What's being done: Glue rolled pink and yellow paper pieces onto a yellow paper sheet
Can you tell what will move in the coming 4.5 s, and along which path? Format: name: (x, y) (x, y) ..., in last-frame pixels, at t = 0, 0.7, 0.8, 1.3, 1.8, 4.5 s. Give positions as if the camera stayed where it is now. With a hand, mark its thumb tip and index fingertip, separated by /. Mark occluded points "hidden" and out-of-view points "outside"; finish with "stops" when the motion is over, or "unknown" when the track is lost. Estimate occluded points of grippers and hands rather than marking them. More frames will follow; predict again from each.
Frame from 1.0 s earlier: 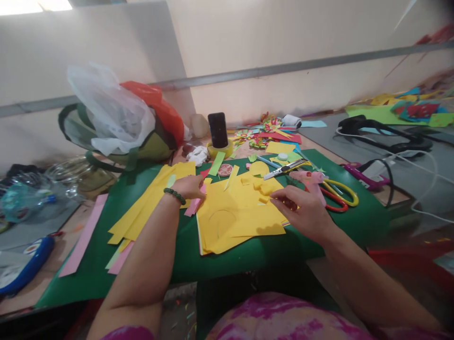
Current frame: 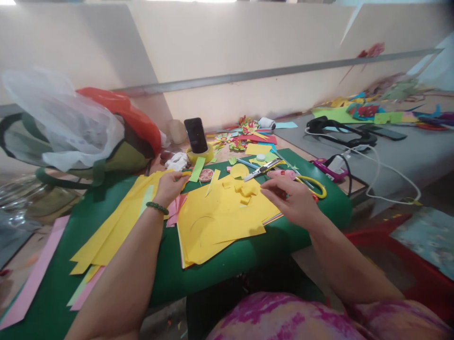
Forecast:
pink hot glue gun: (285, 176) (285, 176) (285, 176) (285, 176) (285, 176) (271, 209)
small yellow paper strip: (184, 175) (211, 178) (212, 177) (225, 188) (220, 190) (233, 220)
left hand: (191, 176)/(189, 182) (220, 186)/(215, 191) (219, 183)/(215, 191) (204, 179)/(201, 187) (217, 180)/(220, 186) (231, 222)/(223, 223)
right hand: (263, 189)/(261, 193) (213, 181)/(212, 174) (213, 179)/(214, 172) (228, 177)/(229, 171) (225, 177)/(222, 171) (270, 222)/(273, 216)

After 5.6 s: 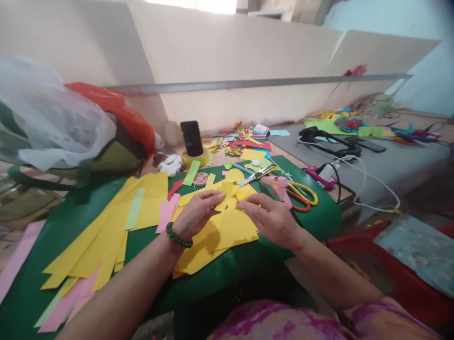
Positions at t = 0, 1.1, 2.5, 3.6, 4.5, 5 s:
pink hot glue gun: (279, 186) (279, 186) (279, 186) (279, 186) (279, 184) (266, 214)
small yellow paper strip: (226, 193) (235, 201) (223, 188) stops
small yellow paper strip: hidden hidden (213, 201) (216, 192) (223, 222) (218, 227)
left hand: (228, 194)/(222, 196) (234, 204)/(233, 209) (210, 194)/(210, 194) (216, 188)/(213, 195) (224, 224)/(220, 227) (220, 226)/(216, 230)
right hand: (253, 207)/(240, 207) (236, 201)/(244, 207) (251, 193)/(253, 184) (236, 205)/(233, 200) (273, 194)/(279, 193) (261, 230)/(247, 219)

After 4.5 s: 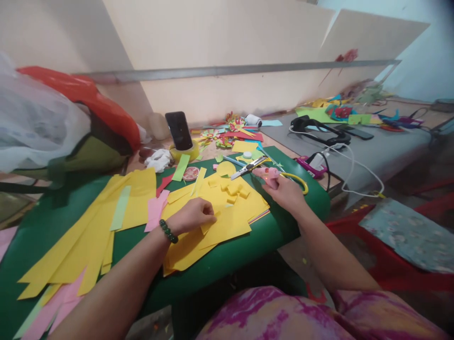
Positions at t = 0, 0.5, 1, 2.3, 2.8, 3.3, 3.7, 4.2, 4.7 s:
pink hot glue gun: (269, 176) (254, 208) (238, 212) (276, 173) (271, 179) stops
small yellow paper strip: (213, 217) (209, 222) (209, 222) (196, 197) (216, 197) (225, 200) (227, 202) stops
left hand: (214, 220)/(210, 222) (211, 222)/(207, 226) (211, 222)/(203, 225) (200, 199)/(189, 199) (220, 198)/(210, 202) (226, 204)/(224, 206) (226, 206)/(225, 210) (226, 208)/(226, 212) (225, 210)/(228, 214)
right hand: (263, 186)/(270, 184) (250, 223)/(236, 213) (234, 224)/(239, 223) (265, 175)/(274, 188) (257, 201)/(259, 203) (228, 207)/(230, 212) (227, 202)/(238, 207) (227, 201)/(238, 206) (226, 203)/(236, 195)

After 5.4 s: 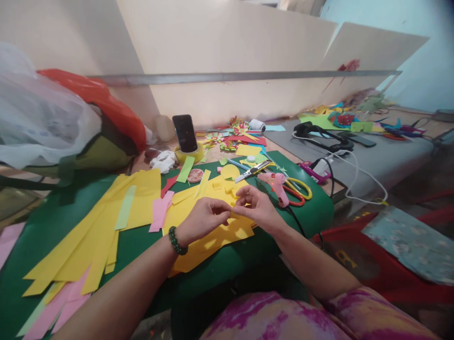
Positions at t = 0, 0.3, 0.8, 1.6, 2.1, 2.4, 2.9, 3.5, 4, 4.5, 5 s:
short pink paper strip: (163, 209) (163, 209) (163, 209) (163, 209) (163, 209) (163, 209) (163, 209) (163, 209) (164, 200) (205, 222) (220, 217)
left hand: (232, 215)/(235, 219) (208, 188)/(210, 187) (190, 185)/(192, 182) (198, 190)/(202, 186) (202, 187)/(204, 177) (240, 202)/(240, 189) (169, 166)/(165, 161) (165, 191)/(158, 193) (167, 186)/(161, 190) (214, 210)/(209, 209) (225, 213)/(218, 219)
right hand: (231, 209)/(238, 197) (249, 189)/(255, 178) (254, 181)/(255, 172) (256, 175)/(251, 167) (265, 170)/(259, 167) (264, 206)/(256, 203) (273, 225)/(267, 220) (260, 217)/(258, 222) (259, 218)/(258, 222) (213, 209)/(212, 194) (226, 208)/(228, 200)

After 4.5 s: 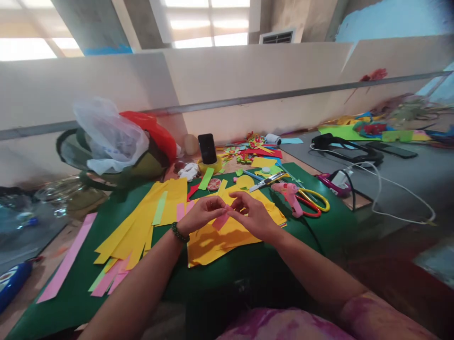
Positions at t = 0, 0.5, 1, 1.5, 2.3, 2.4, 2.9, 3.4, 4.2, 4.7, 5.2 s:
pink hot glue gun: (287, 193) (287, 193) (287, 193) (290, 193) (265, 221) (261, 218) (255, 219) (255, 218) (255, 223) (299, 186) (284, 193)
short pink paper strip: (221, 219) (234, 218) (233, 223) (229, 230) (228, 231) (227, 231) (226, 231) (227, 231) (227, 231) (218, 210) (225, 204)
left hand: (230, 211)/(225, 211) (239, 215)/(233, 221) (240, 225)/(231, 229) (230, 232)/(222, 235) (227, 232)/(221, 234) (227, 232)/(221, 234) (225, 232)/(221, 234) (225, 232)/(221, 234) (225, 232)/(221, 234) (224, 210)/(218, 212) (227, 206)/(219, 206)
right hand: (228, 211)/(228, 198) (240, 212)/(242, 205) (242, 216)/(245, 208) (288, 203)/(300, 197) (266, 235)/(281, 243) (263, 233)/(282, 240) (258, 232)/(279, 234) (258, 232)/(280, 235) (261, 237)/(286, 239) (290, 192)/(302, 206) (278, 204)/(281, 203)

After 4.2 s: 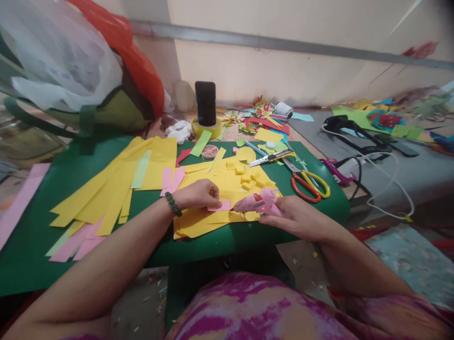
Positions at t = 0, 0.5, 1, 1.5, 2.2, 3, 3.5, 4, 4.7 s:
pink hot glue gun: (259, 203) (314, 167) (300, 173) stops
short pink paper strip: (221, 206) (214, 182) (224, 177) (231, 185) (234, 188) (234, 187) (234, 189) stops
left hand: (217, 206)/(212, 208) (221, 183)/(213, 184) (225, 178)/(214, 177) (235, 186)/(229, 191) (233, 189)/(231, 199) (238, 190)/(232, 197) (239, 194)/(233, 197) (234, 199)/(233, 203) (238, 187)/(232, 192)
right hand: (258, 217)/(286, 221) (298, 172)/(304, 189) (284, 184)/(285, 183) (237, 195)/(230, 197) (231, 188)/(243, 194) (231, 187)/(242, 192) (235, 186)/(244, 182) (232, 193)/(238, 182) (232, 191)/(238, 187)

